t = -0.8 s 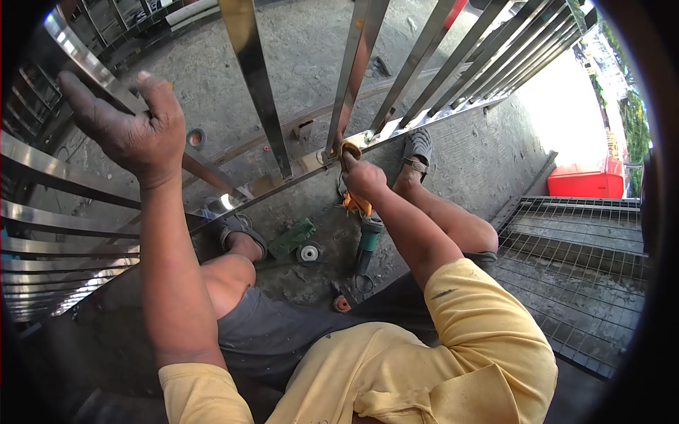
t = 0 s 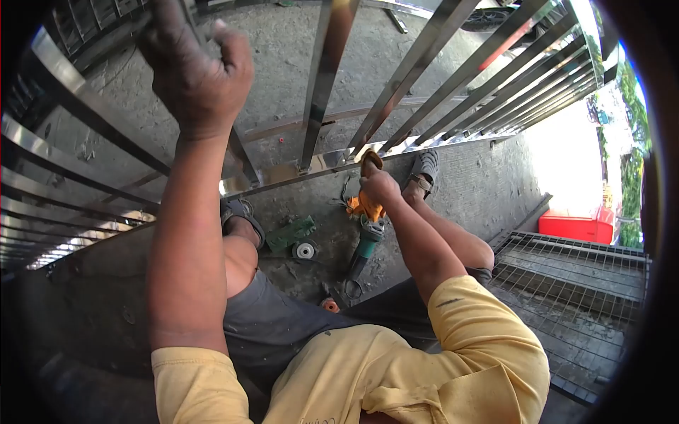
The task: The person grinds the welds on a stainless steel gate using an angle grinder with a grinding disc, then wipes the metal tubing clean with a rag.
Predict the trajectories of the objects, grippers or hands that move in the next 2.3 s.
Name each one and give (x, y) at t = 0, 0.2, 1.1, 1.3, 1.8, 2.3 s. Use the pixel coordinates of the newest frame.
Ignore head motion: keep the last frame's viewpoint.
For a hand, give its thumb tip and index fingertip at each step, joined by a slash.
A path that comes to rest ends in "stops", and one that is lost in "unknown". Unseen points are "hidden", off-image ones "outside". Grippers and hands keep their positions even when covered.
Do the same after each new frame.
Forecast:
orange rag: (367, 201) (344, 206) (332, 211) (335, 201) (335, 207) (330, 202)
left hand: (220, 23)/outside (199, 32)/outside (205, 27)/(114, 7) (202, 31)/outside (200, 35)/outside (199, 36)/outside
right hand: (364, 179)/(369, 165) (342, 184)/(347, 172) (331, 188)/(332, 170) (329, 175)/(328, 160) (330, 183)/(332, 162) (330, 175)/(340, 157)

